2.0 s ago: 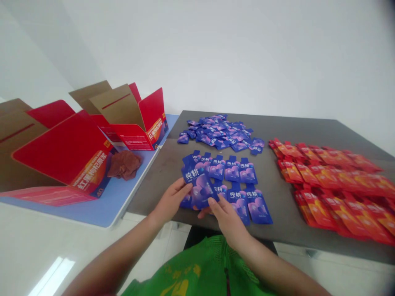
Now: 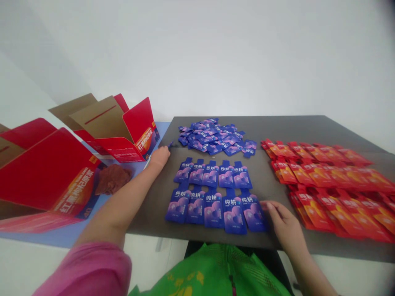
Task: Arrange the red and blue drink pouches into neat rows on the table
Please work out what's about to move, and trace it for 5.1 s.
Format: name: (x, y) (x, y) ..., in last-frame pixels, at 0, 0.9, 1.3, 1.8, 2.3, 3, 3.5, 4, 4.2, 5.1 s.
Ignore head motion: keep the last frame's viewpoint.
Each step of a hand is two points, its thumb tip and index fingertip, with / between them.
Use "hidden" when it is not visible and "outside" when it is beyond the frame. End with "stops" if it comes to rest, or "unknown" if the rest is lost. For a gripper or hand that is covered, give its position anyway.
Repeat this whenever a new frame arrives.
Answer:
blue drink pouch: (171, 146) (209, 198) (194, 208) (198, 206) stops
blue drink pouch: hidden hidden hidden hidden hidden hidden hidden (227, 186) (229, 193) (219, 201)
blue drink pouch: hidden hidden hidden hidden hidden hidden hidden (270, 191) (271, 197) (248, 199)
left hand: (167, 151)/(166, 152) (181, 213)/(184, 200) (183, 216)/(187, 204) (181, 216)/(184, 201) (197, 155)/(199, 147) (204, 144)/(203, 145) (201, 133)/(202, 132) (250, 224)/(256, 213) (254, 234)/(261, 226) (222, 185)/(218, 178)
right hand: (267, 205)/(262, 206) (211, 193)/(213, 202) (199, 198)/(197, 194) (207, 198)/(212, 185) (263, 218)/(261, 214) (263, 221)/(258, 217) (265, 213)/(258, 211) (258, 197)/(246, 188) (256, 211)/(247, 193) (233, 207)/(234, 195)

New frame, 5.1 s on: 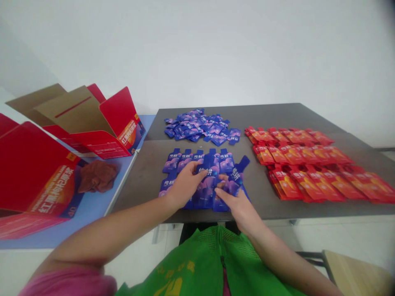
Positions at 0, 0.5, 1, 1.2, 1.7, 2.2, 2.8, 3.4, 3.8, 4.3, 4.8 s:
blue drink pouch: (204, 184) (201, 190) (203, 193) stops
blue drink pouch: (232, 181) (232, 181) (239, 181) (237, 183) (223, 191) stops
left hand: (207, 170)/(204, 164) (203, 186)/(201, 173) (204, 190)/(202, 175) (203, 193)/(199, 181) (207, 198)/(213, 190) (203, 191)/(207, 184) (187, 164)/(189, 156) (191, 165)/(195, 159) (195, 167)/(200, 160) (194, 166)/(200, 158) (187, 206)/(197, 196)
right hand: (217, 187)/(219, 178) (220, 182)/(221, 177) (227, 184)/(224, 181) (225, 185)/(224, 181) (224, 187)/(225, 179) (223, 187)/(229, 178) (217, 167)/(215, 158) (214, 165)/(211, 158) (214, 168)/(210, 161) (215, 167)/(212, 158) (218, 210)/(212, 193)

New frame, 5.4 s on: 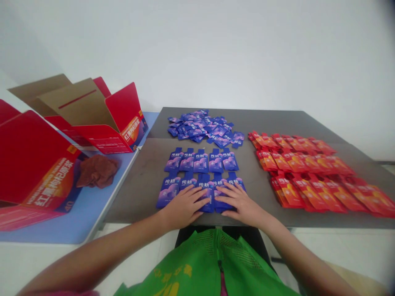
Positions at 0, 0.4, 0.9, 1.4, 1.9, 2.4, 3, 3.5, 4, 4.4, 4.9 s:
blue drink pouch: hidden hidden (220, 140) (222, 141) (239, 147) (238, 191) (236, 191) (238, 194) stops
blue drink pouch: (238, 138) (238, 138) (238, 138) (238, 138) (238, 138) (238, 138) (238, 138) (238, 138) (239, 134) (236, 145) (179, 144)
left hand: (202, 214)/(211, 202) (203, 213)/(211, 199) (204, 145)/(206, 139) (222, 144)/(218, 142) (235, 153)/(229, 158) (226, 203)/(227, 188) (224, 210)/(229, 198) (237, 144)/(233, 140) (241, 138)/(237, 137) (224, 138)/(224, 136) (178, 145)/(176, 150)
right hand: (223, 214)/(214, 199) (223, 213)/(215, 200) (234, 147)/(233, 143) (237, 146)/(234, 146) (248, 149)/(244, 157) (245, 190)/(245, 200) (239, 198)/(234, 189) (246, 168)/(244, 164) (252, 155)/(250, 153) (238, 150)/(235, 152) (202, 155)/(196, 160)

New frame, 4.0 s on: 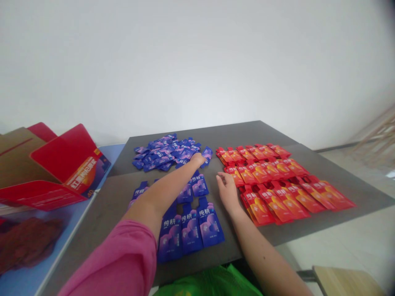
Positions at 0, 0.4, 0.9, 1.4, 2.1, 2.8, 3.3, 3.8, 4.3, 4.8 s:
blue drink pouch: (206, 155) (194, 175) (133, 187) (136, 199) stops
blue drink pouch: hidden hidden hidden hidden (160, 164) (163, 162) (163, 189) (155, 197) stops
left hand: (209, 159)/(206, 157) (182, 170)/(183, 167) (133, 187)/(134, 192) (137, 197)/(134, 203) (154, 165)/(155, 162) (158, 162)/(160, 161) (130, 188)/(133, 180) (136, 201)/(140, 193) (129, 199)/(134, 192) (128, 199)/(134, 192)
right hand: (218, 177)/(218, 174) (196, 181)/(197, 181) (153, 200)/(154, 202) (174, 194)/(173, 197) (204, 175)/(202, 178) (191, 178)/(189, 179) (164, 183)/(169, 185) (158, 192)/(165, 194) (166, 172)/(170, 169) (171, 167)/(174, 166)

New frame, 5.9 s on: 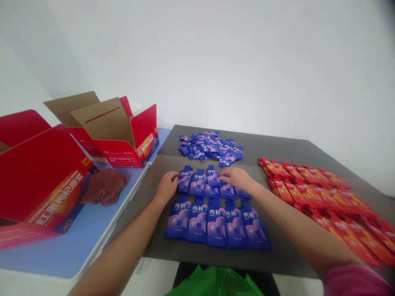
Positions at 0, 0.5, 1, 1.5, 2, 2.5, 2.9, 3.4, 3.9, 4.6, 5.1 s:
blue drink pouch: (229, 158) (229, 158) (229, 158) (228, 157) (228, 181) (226, 182) (227, 180) (225, 186) stops
right hand: (219, 179)/(220, 178) (218, 189)/(217, 190) (228, 167)/(227, 167) (232, 162)/(224, 154) (227, 179)/(229, 173) (222, 181)/(225, 174) (224, 179)/(227, 171) (219, 184)/(230, 176) (242, 158)/(242, 158) (239, 156)/(238, 157) unknown

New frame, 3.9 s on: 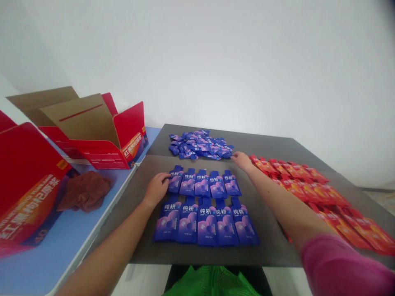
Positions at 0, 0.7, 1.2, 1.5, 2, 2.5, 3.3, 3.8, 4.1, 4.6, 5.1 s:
blue drink pouch: (226, 152) (226, 152) (232, 152) (237, 151) (230, 183) stops
blue drink pouch: hidden hidden hidden hidden hidden hidden (175, 149) (175, 149) (176, 146) (177, 146) (172, 158)
left hand: (167, 179)/(172, 177) (168, 180)/(172, 178) (166, 179)/(171, 177) (168, 179)/(171, 177) (167, 179)/(171, 177) (167, 179)/(170, 177) (166, 177)/(168, 172) (183, 158)/(180, 146) (191, 155)/(186, 146) (178, 146)/(173, 144) (173, 158)/(172, 161)

